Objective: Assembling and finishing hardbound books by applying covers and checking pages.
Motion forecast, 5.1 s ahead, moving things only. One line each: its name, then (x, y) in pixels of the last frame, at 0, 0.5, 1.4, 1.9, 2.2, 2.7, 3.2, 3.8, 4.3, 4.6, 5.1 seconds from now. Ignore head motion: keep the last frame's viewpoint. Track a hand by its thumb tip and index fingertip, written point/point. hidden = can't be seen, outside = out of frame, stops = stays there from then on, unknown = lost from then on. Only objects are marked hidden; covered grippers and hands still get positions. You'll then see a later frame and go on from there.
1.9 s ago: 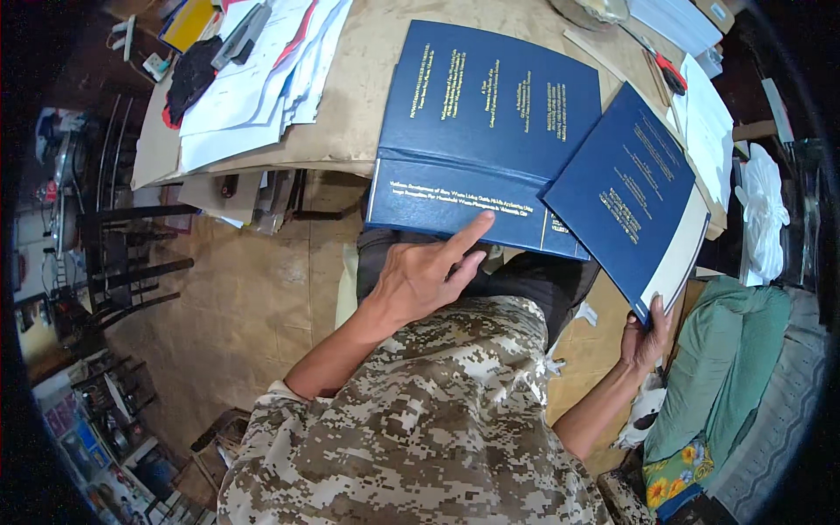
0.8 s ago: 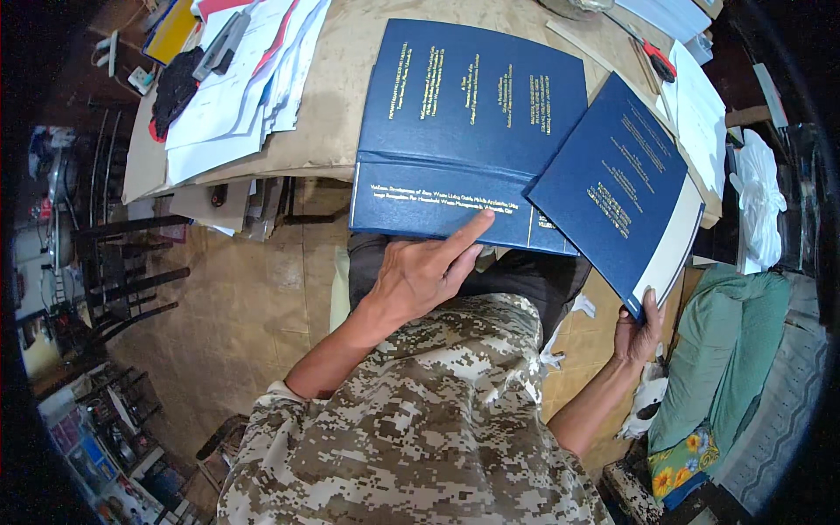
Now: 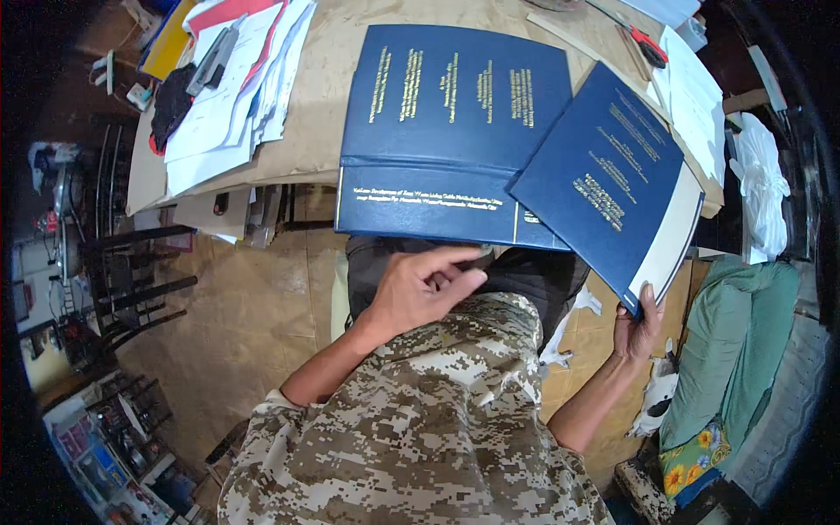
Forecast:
navy hardbound book cover with gold lettering: (608, 184) (554, 207) (536, 201) (541, 199) (527, 193) (488, 177) (496, 187) (473, 183) (476, 179) (479, 181) (485, 185)
left hand: (469, 280)/(478, 253) (469, 274)/(469, 274) (414, 226)/(456, 236) (403, 252)/(440, 243) (414, 261)/(460, 258) (373, 225)/(460, 241) (386, 255)/(413, 250) (332, 216)/(337, 236) (337, 218)/(336, 240) (339, 218)/(339, 239) (341, 223)/(342, 240)
right hand: (647, 289)/(650, 275) (616, 305)/(623, 271) (610, 279)/(595, 262) (635, 272)/(616, 254) (658, 300)/(646, 275) (665, 305)/(654, 275) (663, 312)/(653, 285) (660, 289)/(645, 269) (663, 287)/(644, 263) (664, 282)/(652, 259) (667, 281)/(657, 261)

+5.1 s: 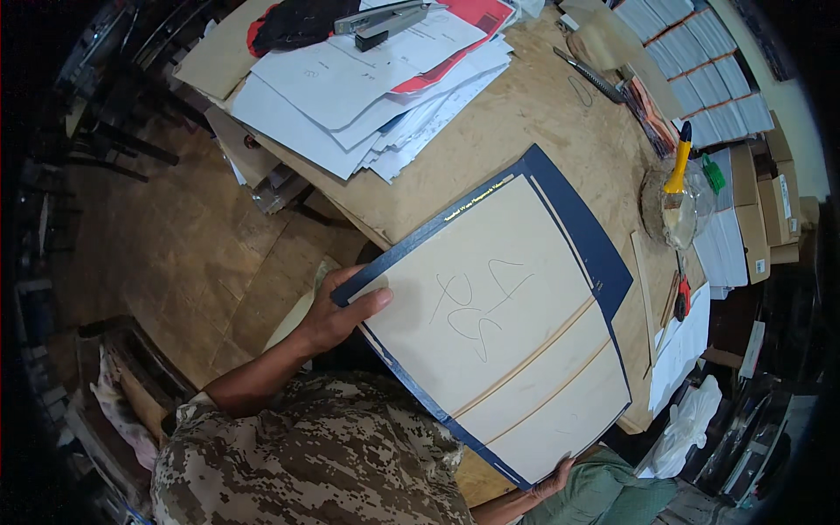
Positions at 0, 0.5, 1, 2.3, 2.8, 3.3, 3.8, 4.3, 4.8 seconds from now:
navy hardbound book cover with gold lettering: (592, 243) (592, 243) (592, 243) (592, 243) (592, 243) (592, 243) (592, 243) (507, 272) (490, 266)
navy hardbound book cover with gold lettering: (499, 322) (497, 321) (497, 323) (494, 325) (493, 325) (504, 313) (573, 395) (673, 402) (665, 364)
left hand: (384, 295)/(373, 305) (384, 301)/(380, 306) (383, 302)/(380, 307) (380, 295)/(366, 309) (372, 281)/(366, 295) (350, 293)/(353, 256) (427, 327)/(438, 296) (405, 299)/(411, 259) (377, 276)/(381, 240)
right hand: (569, 458)/(571, 439) (571, 461)/(576, 438) (570, 461)/(577, 438) (572, 463)/(576, 439) (571, 462)/(574, 441) (554, 454)/(552, 443) (580, 473)/(582, 448) (648, 454)/(655, 436) (639, 411)/(641, 393)

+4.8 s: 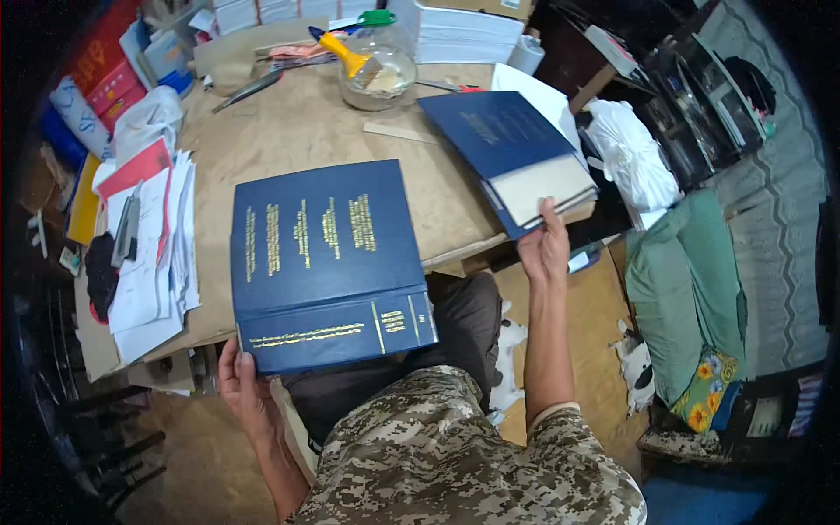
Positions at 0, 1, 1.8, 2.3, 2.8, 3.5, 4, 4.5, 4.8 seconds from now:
navy hardbound book cover with gold lettering: (331, 265) (362, 231) (279, 255) (261, 267) (276, 268) (295, 246) (281, 272) (267, 300) (259, 318)
navy hardbound book cover with gold lettering: (512, 155) (539, 152) (539, 152) (539, 152) (539, 152) (539, 152) (558, 137) (526, 146) (523, 144)
long cardboard strip: (400, 134) (400, 134) (400, 134) (421, 132) (406, 135) (400, 184) stops
left hand: (251, 355)/(239, 335) (265, 313)/(261, 299) (275, 362)/(280, 353) (247, 379)/(252, 376) (299, 225)/(270, 163) (272, 156)/(243, 169) unknown
right hand: (559, 204)/(545, 192) (463, 249)/(456, 230) (372, 303)/(359, 271) (458, 152)/(455, 139) (451, 158)/(451, 144) (490, 114)/(491, 99) (540, 100)/(529, 71) (485, 157)/(472, 137) (480, 180)/(472, 162)

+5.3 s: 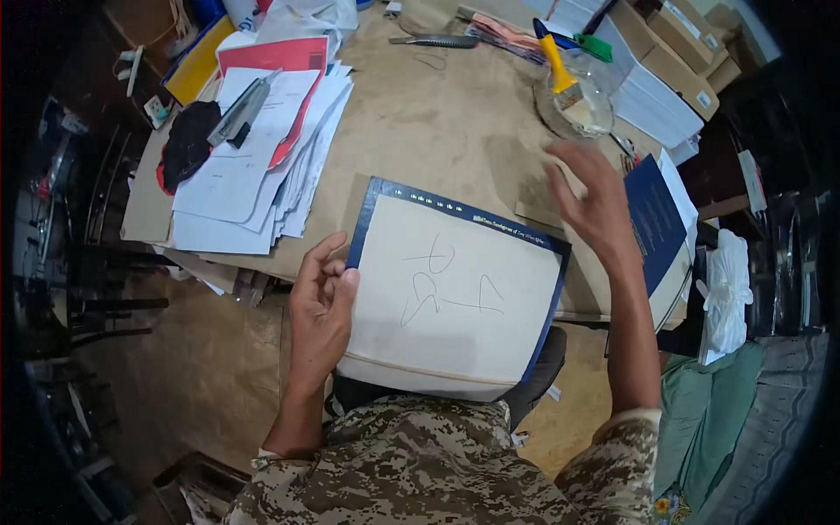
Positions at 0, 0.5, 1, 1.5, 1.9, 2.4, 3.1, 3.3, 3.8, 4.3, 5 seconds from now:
navy hardbound book cover with gold lettering: (453, 291) (439, 267) (445, 246) (447, 237) stops
utility knife with black grip: (436, 41) (425, 44) (428, 50) (489, 103) (556, 219) (577, 220) (587, 219) (571, 205) (570, 215) stops
translucent plastic tub: (428, 14) (428, 14) (428, 14) (428, 14) (428, 14) (428, 14) (428, 14) (442, 15) (482, 20) (614, 62) (445, 14)
round translucent plastic lid: hidden hidden hidden hidden hidden hidden hidden hidden hidden (689, 79) (640, 170)
left hand: (354, 272)/(352, 242) (352, 235)/(344, 208) (363, 191)/(356, 174) (359, 183)/(352, 170) (351, 180)/(343, 175) (359, 183)/(342, 174) (444, 21)/outside (464, 17)/outside (469, 50)/outside (589, 114)/outside outside
right hand: (558, 173)/(555, 151) (453, 57)/(439, 39) (446, 67)/(439, 50) (490, 118)/(486, 91) (556, 232)/(560, 207) (572, 236)/(573, 213) (579, 236)/(594, 210) (572, 236)/(584, 209) (577, 150)/(594, 117) (673, 75)/(678, 52) (696, 172)/(652, 130)

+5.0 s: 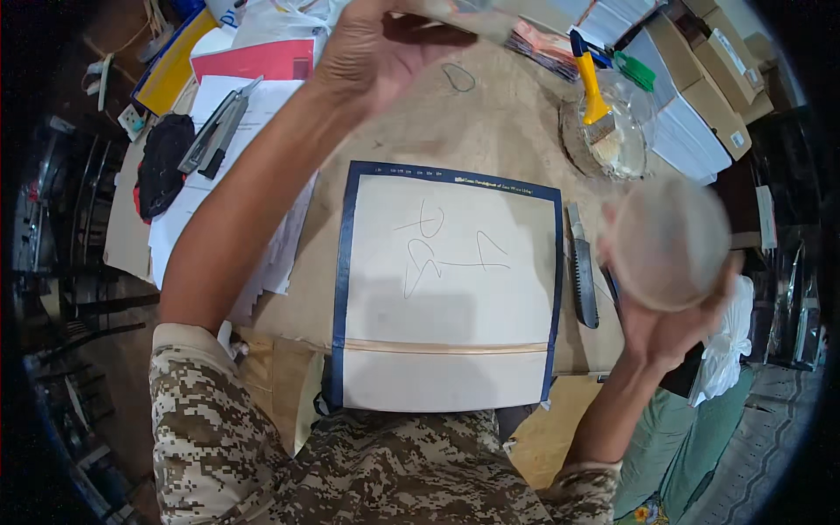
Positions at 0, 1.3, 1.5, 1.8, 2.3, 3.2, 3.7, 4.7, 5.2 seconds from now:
translucent plastic tub: (459, 16) (404, 22) (402, 21) outside (403, 5) stops
round translucent plastic lid: (671, 243) (624, 334) (624, 332) (630, 335) (647, 330) (623, 336) stops
left hand: outside (414, 35)/outside (409, 34)/outside (416, 40)/(373, 4) (413, 27)/outside (373, 30)/(365, 11) (372, 29)/(360, 8) (382, 22)/(350, 3) (378, 23)/(354, 8)
right hand: (732, 263)/(692, 195) (658, 347)/(656, 327) (657, 345)/(656, 328) (657, 345)/(659, 330) (669, 341)/(672, 329) (657, 348)/(654, 328) (654, 346)/(652, 327) unknown

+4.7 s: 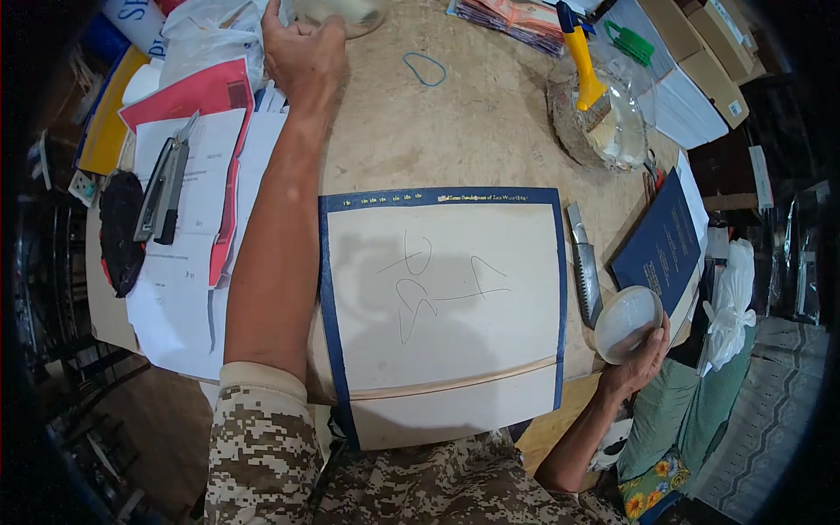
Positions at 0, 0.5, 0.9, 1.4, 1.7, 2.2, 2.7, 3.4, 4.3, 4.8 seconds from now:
grey stapler and box cutter: (163, 188) (163, 188) (163, 188) (163, 188) (163, 188) (163, 188) (163, 188) (163, 188) (159, 174) (129, 181)
left hand: (325, 17)/(285, 2) (320, 19)/(291, 6) (312, 31)/(295, 7) (304, 23)/(289, 2) (300, 24)/(288, 3) (305, 26)/(294, 8) (309, 28)/(298, 7) (306, 26)/(288, 10) (180, 170)/(165, 142) (137, 167)/(138, 150)

